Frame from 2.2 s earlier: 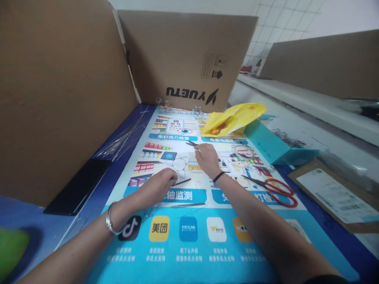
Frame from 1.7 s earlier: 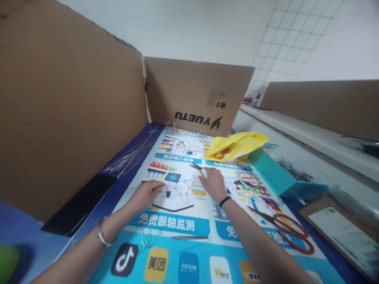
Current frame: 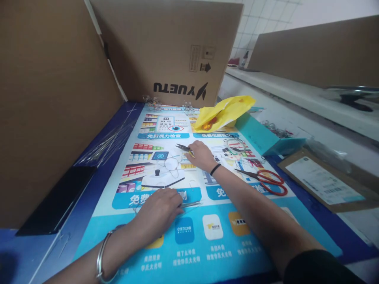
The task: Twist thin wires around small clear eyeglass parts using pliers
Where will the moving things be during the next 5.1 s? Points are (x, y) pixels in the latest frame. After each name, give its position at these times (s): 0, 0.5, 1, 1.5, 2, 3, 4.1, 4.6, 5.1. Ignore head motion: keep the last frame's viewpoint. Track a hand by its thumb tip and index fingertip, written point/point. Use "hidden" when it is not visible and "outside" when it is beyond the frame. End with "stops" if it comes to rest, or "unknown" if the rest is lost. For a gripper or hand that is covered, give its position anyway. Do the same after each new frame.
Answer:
small yellow-handled pliers: (188, 149) (187, 149) (182, 157) (177, 164) (177, 166) (178, 135) (176, 139) stops
short thin silver wire: hidden hidden hidden hidden hidden (171, 133) (167, 138) stops
left hand: (182, 209)/(178, 210) (175, 204)/(178, 206) (169, 195)/(172, 198) (173, 198)/(173, 201) (173, 196)/(173, 200) (170, 141)/(169, 142) (166, 145)/(166, 147) stops
right hand: (186, 154)/(189, 150) (187, 154)/(189, 149) (182, 164)/(182, 164) (180, 171)/(179, 172) (180, 172)/(179, 173) (178, 141)/(177, 142) (176, 144)/(176, 145) stops

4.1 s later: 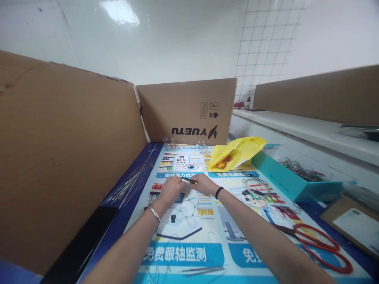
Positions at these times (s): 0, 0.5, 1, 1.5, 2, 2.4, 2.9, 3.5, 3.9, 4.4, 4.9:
left hand: (182, 187)/(182, 190) (181, 187)/(183, 190) (181, 187)/(182, 191) (177, 185)/(181, 189) (185, 184)/(183, 185) (188, 184)/(183, 185) (189, 184)/(183, 185) (188, 181)/(186, 182) (180, 179)/(178, 182) stops

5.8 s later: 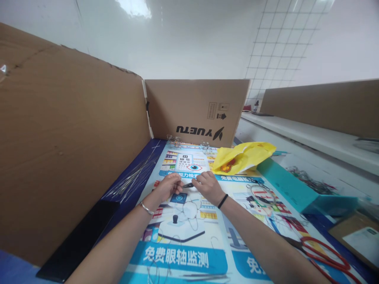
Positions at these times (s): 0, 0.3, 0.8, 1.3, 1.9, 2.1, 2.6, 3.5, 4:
right hand: (195, 183)/(193, 182) (195, 183)/(194, 182) (195, 188)/(198, 188) (196, 183)/(197, 184) (193, 183)/(193, 177) (195, 182)/(191, 180) (194, 183)/(191, 181) (191, 189)/(195, 186) (190, 191)/(195, 189)

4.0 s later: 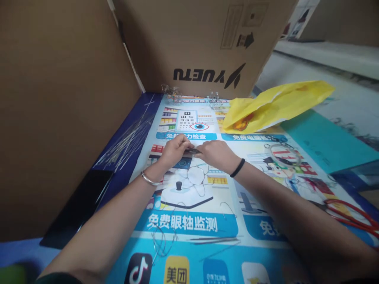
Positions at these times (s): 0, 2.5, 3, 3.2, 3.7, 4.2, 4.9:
short thin silver wire: (191, 149) (181, 132) (188, 147) (188, 148) (186, 146) stops
left hand: (188, 144)/(189, 146) (176, 129)/(177, 133) (186, 143)/(185, 147) (187, 146)/(187, 149) (187, 144)/(184, 147) (188, 143)/(185, 146) (189, 145)/(190, 142)

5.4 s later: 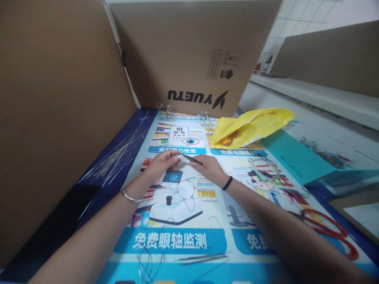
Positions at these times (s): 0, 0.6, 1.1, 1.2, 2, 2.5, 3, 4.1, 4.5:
flower-shaped wire frame: (186, 189) (186, 189) (187, 190) (187, 188) (192, 181) (196, 183) (195, 184) (189, 176) (189, 176)
short thin silver wire: (180, 156) (185, 166) (183, 167) (183, 166) (188, 169) (194, 171) (194, 172) (184, 163) (183, 164)
left hand: (180, 158)/(181, 155) (181, 174)/(183, 175) (179, 173)/(181, 176) (178, 173)/(181, 175) (190, 171)/(186, 172) (197, 174)/(193, 179) (196, 174)/(191, 179) (184, 166)/(179, 171) (184, 166)/(180, 170)
right hand: (189, 162)/(193, 167) (194, 160)/(194, 163) (193, 162)/(195, 165) (193, 163)/(196, 168) (192, 167)/(192, 171) (195, 163)/(194, 165) (194, 162)/(193, 166) (200, 163)/(199, 164) (199, 165)/(198, 166)

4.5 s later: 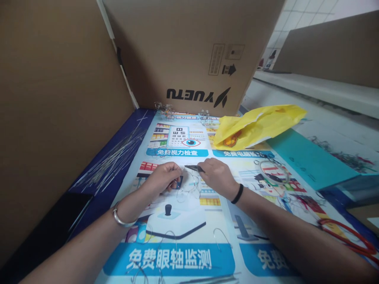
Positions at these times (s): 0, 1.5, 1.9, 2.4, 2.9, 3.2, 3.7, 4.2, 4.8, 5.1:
right hand: (200, 169)/(199, 170) (200, 167)/(198, 166) (201, 170)/(201, 168) (201, 170)/(201, 169) (200, 173)/(202, 172) (200, 174)/(202, 172) (200, 173)/(202, 173) (199, 174)/(201, 173) (203, 166)/(205, 165) (202, 169)/(204, 169)

